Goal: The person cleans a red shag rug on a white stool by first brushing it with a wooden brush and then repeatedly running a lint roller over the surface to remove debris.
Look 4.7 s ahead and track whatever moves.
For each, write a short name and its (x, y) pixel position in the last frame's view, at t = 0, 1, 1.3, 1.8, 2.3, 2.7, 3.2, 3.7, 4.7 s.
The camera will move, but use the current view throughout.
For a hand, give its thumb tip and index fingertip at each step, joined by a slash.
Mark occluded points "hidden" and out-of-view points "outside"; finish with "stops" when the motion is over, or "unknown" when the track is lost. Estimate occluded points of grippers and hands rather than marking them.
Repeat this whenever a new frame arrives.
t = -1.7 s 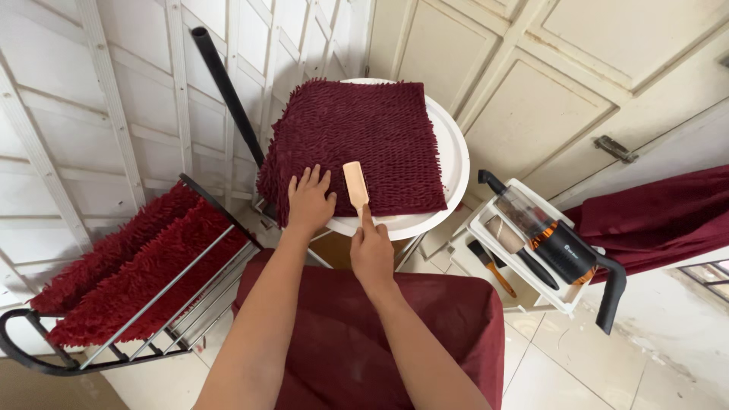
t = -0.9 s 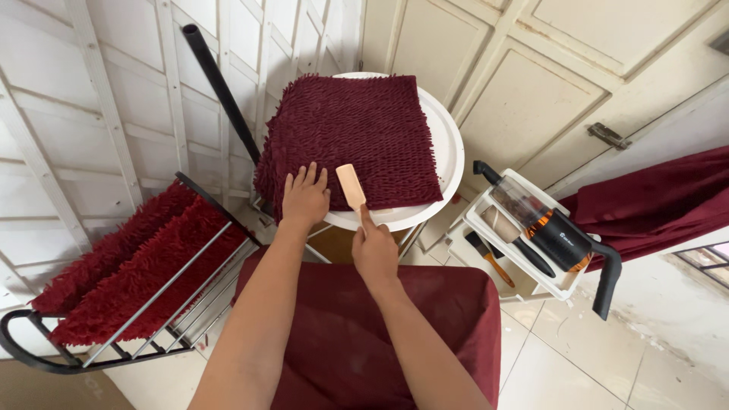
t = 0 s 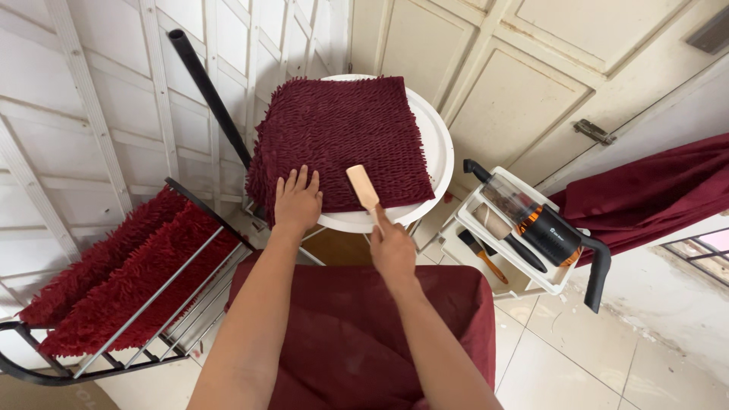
wooden brush: (366, 194) (387, 192) (417, 188) (438, 181) (422, 181) (427, 172) (429, 182) (424, 180) (404, 180)
right hand: (375, 229)/(379, 204) (396, 226)/(399, 204) (426, 221)/(429, 202) (439, 214)/(446, 196) (428, 216)/(431, 195) (431, 210)/(438, 189) (436, 214)/(440, 196) (428, 214)/(436, 195) (411, 210)/(415, 192)

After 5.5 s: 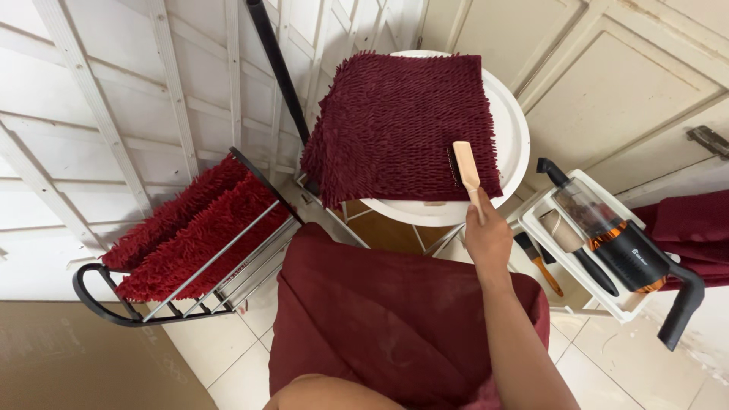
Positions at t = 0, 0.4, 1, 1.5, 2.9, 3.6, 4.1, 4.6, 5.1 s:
wooden brush: (468, 174) (470, 168) (494, 181) (530, 251) hidden hidden (534, 252) stops
lint roller with black handle: (578, 251) (578, 251) (578, 251) (578, 251) (578, 251) (605, 241) (584, 212) (507, 170) (502, 161)
left hand: outside (595, 357)/(637, 366) (480, 161)/(472, 148) (507, 240)/(506, 220) (520, 245)/(524, 237) (551, 224)/(562, 205) (549, 200)/(565, 166) (405, 186)/(415, 172) (399, 194)/(396, 186)
right hand: (472, 206)/(480, 188) (469, 206)/(484, 183) (512, 222)/(515, 197) (549, 283)/(556, 269) (545, 282)/(558, 273) (600, 257)/(616, 238) (582, 225)/(597, 210) (498, 187)/(515, 185) (505, 190)/(506, 179)

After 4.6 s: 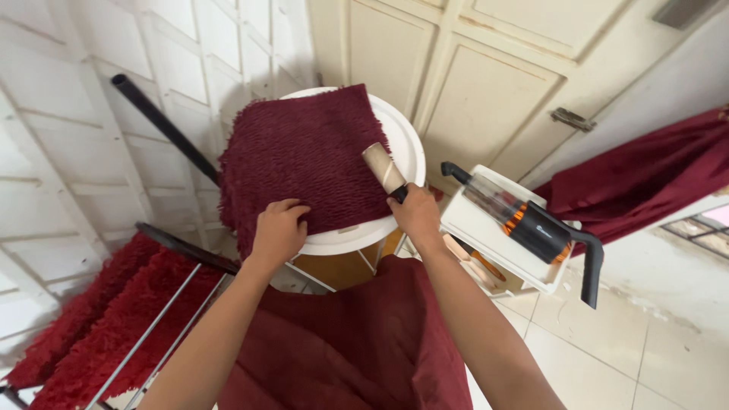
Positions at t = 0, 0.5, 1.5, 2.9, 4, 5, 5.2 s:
lint roller with black handle: (393, 184) (391, 177) (427, 164) (438, 122) (265, 152) (264, 146) (270, 146)
maroon shag rug: (304, 163) (304, 163) (313, 171) (335, 168) stops
left hand: (303, 221)/(310, 205) (303, 230)/(299, 223) (309, 195)/(307, 194) (315, 158)/(309, 161) (270, 192)/(267, 175) stops
right hand: (390, 201)/(404, 196) (401, 202)/(400, 193) (432, 182)/(434, 173) (438, 143)/(450, 139) (269, 168)/(276, 159) (262, 166)/(273, 150) (268, 165)/(281, 150)

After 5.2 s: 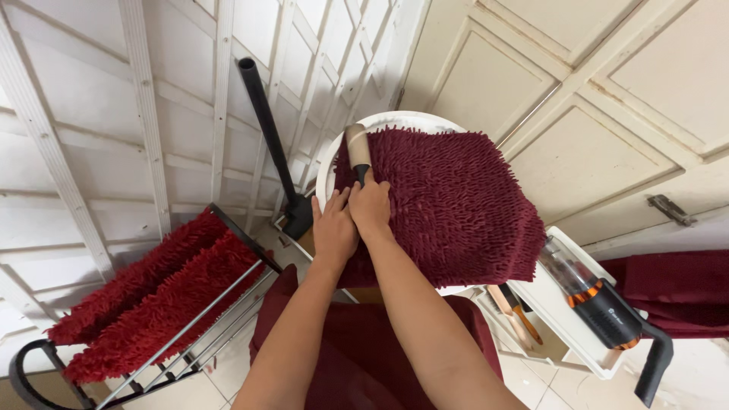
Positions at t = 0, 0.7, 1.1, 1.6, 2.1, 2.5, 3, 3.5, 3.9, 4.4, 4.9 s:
lint roller with black handle: (361, 162) (361, 165) (375, 161) (356, 160) (395, 159) (380, 160) (374, 161) (405, 155) (402, 163) (414, 162) (386, 163)
left hand: (357, 214)/(354, 190) (326, 167)/(325, 158) (341, 176)/(338, 150) stops
right hand: (356, 182)/(371, 167) (355, 186)/(369, 173) (368, 182)/(385, 169) (351, 182)/(367, 167) (386, 178)/(401, 172) (376, 180)/(390, 168) (372, 181)/(384, 171) (400, 176)/(413, 169) (397, 183)/(412, 172) (407, 181)/(422, 171) (385, 182)/(398, 171)

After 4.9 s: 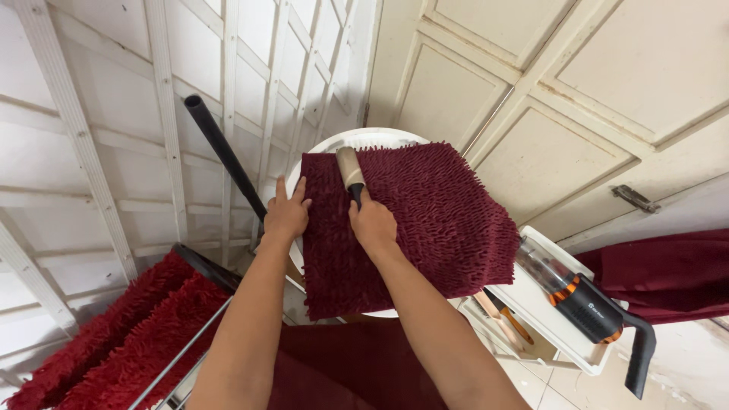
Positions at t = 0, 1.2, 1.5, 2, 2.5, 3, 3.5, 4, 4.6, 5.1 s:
lint roller with black handle: (353, 182) (350, 200) (317, 211) (350, 207) (348, 211) (328, 212) (361, 203) (358, 209) (354, 213) (347, 217)
left hand: (310, 200)/(304, 176) (308, 235)/(307, 221) (310, 234)/(303, 215) (309, 235)/(303, 219) stops
right hand: (354, 201)/(366, 189) (343, 223)/(359, 209) (312, 236)/(326, 219) (342, 228)/(358, 216) (341, 233)/(357, 224) (326, 239)/(341, 221) (356, 228)/(369, 224) (357, 234)/(370, 218) (349, 238)/(362, 224) (350, 241)/(363, 224)

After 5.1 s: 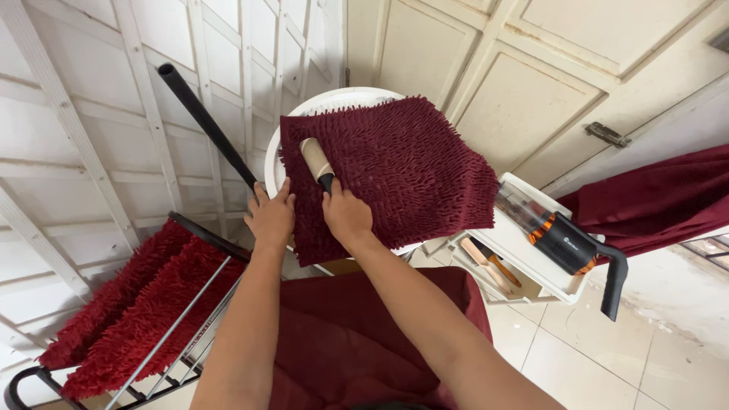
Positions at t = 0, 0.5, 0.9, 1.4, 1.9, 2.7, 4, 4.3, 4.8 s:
lint roller with black handle: (322, 172) (352, 165) (338, 164) (347, 156) (367, 162) (367, 159) (298, 186) (319, 187) (310, 190)
left hand: (292, 197)/(288, 180) (293, 197)/(288, 180) (293, 197)/(288, 180) (292, 197)/(287, 179) (292, 196)/(286, 179) (287, 196)/(282, 178) (293, 211)/(290, 198) (291, 209)/(290, 197) (290, 203)/(278, 206)
right hand: (327, 193)/(338, 178) (349, 186)/(363, 179) (341, 183)/(352, 174) (350, 180)/(364, 171) (366, 183)/(380, 171) (363, 182)/(378, 167) (300, 211)/(313, 195) (316, 212)/(331, 200) (310, 215)/(323, 201)

